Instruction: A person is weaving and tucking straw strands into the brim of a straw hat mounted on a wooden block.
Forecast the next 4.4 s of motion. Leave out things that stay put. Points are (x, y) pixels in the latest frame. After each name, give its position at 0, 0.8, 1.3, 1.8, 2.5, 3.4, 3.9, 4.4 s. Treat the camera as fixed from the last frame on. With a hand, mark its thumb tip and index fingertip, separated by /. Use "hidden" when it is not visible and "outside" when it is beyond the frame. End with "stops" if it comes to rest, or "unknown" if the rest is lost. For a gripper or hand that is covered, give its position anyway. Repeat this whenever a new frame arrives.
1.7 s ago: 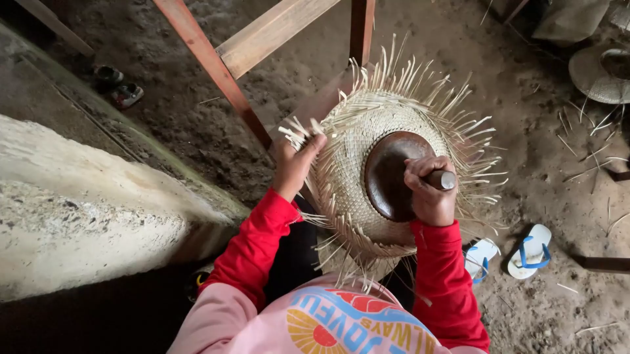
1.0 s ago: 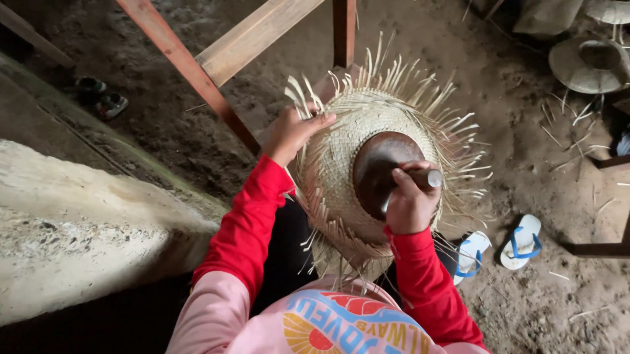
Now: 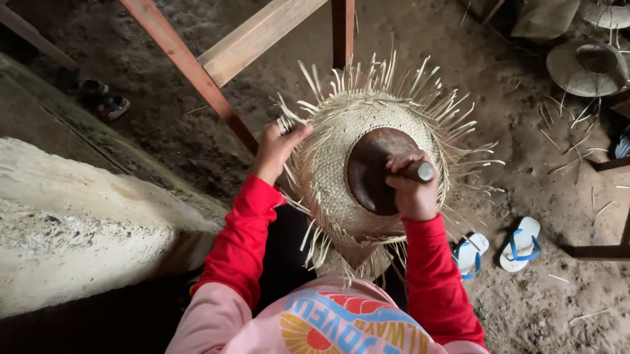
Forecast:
left hand: (311, 131)/(305, 134) (303, 156)/(295, 145) (308, 137)/(300, 129) (330, 114)/(321, 118) (313, 171)/(301, 157) (311, 159)/(295, 145) (318, 139)/(305, 131) (311, 122)/(312, 123)
right hand: (380, 178)/(402, 167) (385, 183)/(409, 169) (377, 182)/(389, 172) (376, 181)/(389, 171) (383, 187)/(404, 177) unknown

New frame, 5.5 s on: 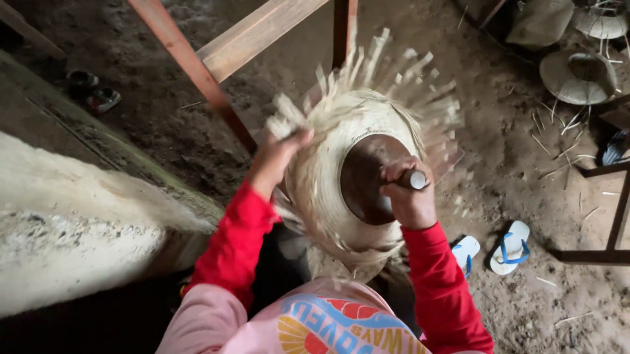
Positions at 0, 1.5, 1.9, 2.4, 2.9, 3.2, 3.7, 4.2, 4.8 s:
left hand: (324, 131)/(309, 127) (320, 116)/(306, 123) (320, 106)/(311, 106) (313, 121)/(292, 112) (298, 145)/(289, 134) (307, 119)/(294, 116) (313, 115)/(305, 108) (333, 107)/(312, 97) (335, 78)/(322, 75)
right hand: (376, 190)/(395, 178) (372, 176)/(387, 171) (371, 176)/(389, 170) (369, 188)/(382, 182) (370, 180)/(376, 170) stops

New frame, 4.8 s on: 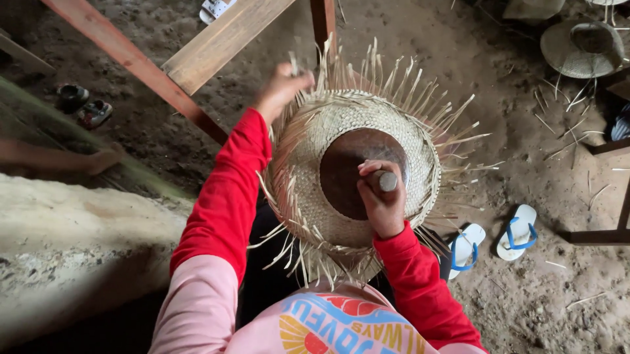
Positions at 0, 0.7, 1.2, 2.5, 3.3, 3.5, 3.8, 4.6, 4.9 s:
left hand: (317, 76)/(304, 74) (220, 190)/(225, 179) (290, 227)/(275, 187) (280, 155)/(272, 145) (293, 138)/(278, 133) (291, 179)/(284, 172) (285, 152)/(271, 140) (294, 123)/(284, 114) (283, 157)/(268, 147)
right hand: (359, 180)/(366, 173) (357, 182)/(369, 173) (355, 181)/(372, 168) (353, 173)/(367, 165) (357, 178)/(384, 169) (360, 191)/(378, 179) (353, 180)/(367, 168) (361, 172)/(382, 162) (365, 182)/(380, 165)

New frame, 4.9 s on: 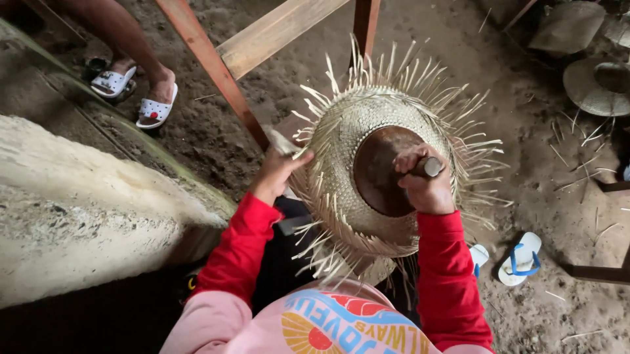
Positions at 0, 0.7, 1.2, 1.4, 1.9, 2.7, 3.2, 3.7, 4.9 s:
woven straw hat: (379, 170) (383, 168) (385, 181) (381, 179) (382, 179) (376, 170) (380, 166) (379, 170) (375, 172)
round wooden block with handle: (393, 171) (396, 171) (394, 185) (389, 184) (390, 182) (396, 185) (402, 183) (400, 182) (396, 180)
left hand: (313, 150)/(296, 139) (352, 95)/(344, 93) (318, 148)/(305, 126) (321, 139)/(310, 122) (331, 84)/(320, 90) (313, 220)/(317, 206) (322, 192)/(326, 175) (303, 200)/(307, 177) (329, 256)/(328, 243)
right hand: (392, 183)/(410, 168) (392, 168)/(410, 164) (390, 202)/(396, 196) (382, 191)/(389, 169) (383, 182)/(396, 180) (399, 189)/(429, 189) (417, 184)/(441, 191) (407, 189)/(430, 185) (362, 267)/(356, 271)

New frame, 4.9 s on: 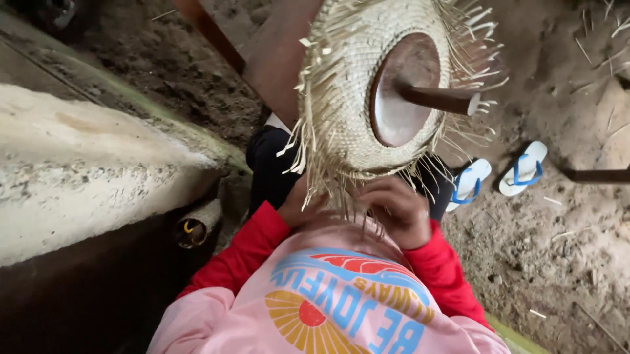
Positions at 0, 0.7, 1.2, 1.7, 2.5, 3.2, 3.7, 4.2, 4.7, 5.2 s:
left hand: (329, 187)/(328, 174) (348, 192)/(343, 172) (342, 166)/(340, 162) (311, 168)/(314, 163) (348, 191)/(351, 180) (366, 186)/(360, 176) (368, 192)/(361, 183) (355, 191)/(358, 185) (366, 193)/(368, 185) (358, 184)/(362, 176)
right hand: (368, 198)/(361, 202) (364, 217)/(356, 215) (369, 200)/(365, 196) (366, 204)/(360, 200) (372, 198)/(357, 198) (375, 179)/(366, 172) (369, 175)/(363, 173) (363, 177)/(357, 180) (360, 171)/(357, 173) (361, 165)/(359, 166)

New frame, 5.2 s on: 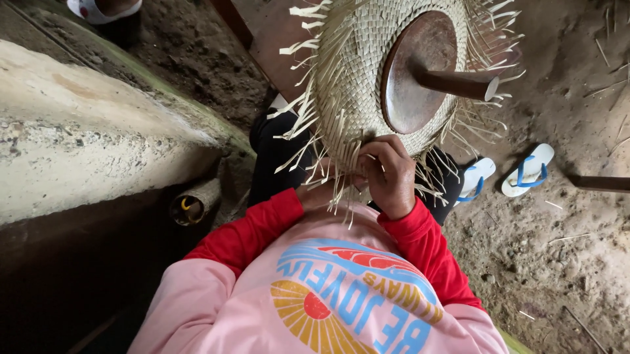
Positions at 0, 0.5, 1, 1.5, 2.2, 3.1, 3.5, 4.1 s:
left hand: (357, 172)/(362, 164) (370, 178)/(369, 173) (366, 181)/(363, 170) (362, 176)/(357, 171) (345, 165)/(356, 160) (351, 173)/(348, 177) (356, 180)/(350, 179) (358, 179)/(359, 179)
right hand: (362, 151)/(360, 152) (363, 153)/(364, 154) (370, 148)/(367, 149) (365, 162)/(361, 164) (365, 159)/(364, 162) (351, 171)/(357, 168) (361, 162)/(365, 164) (373, 148)/(369, 147)

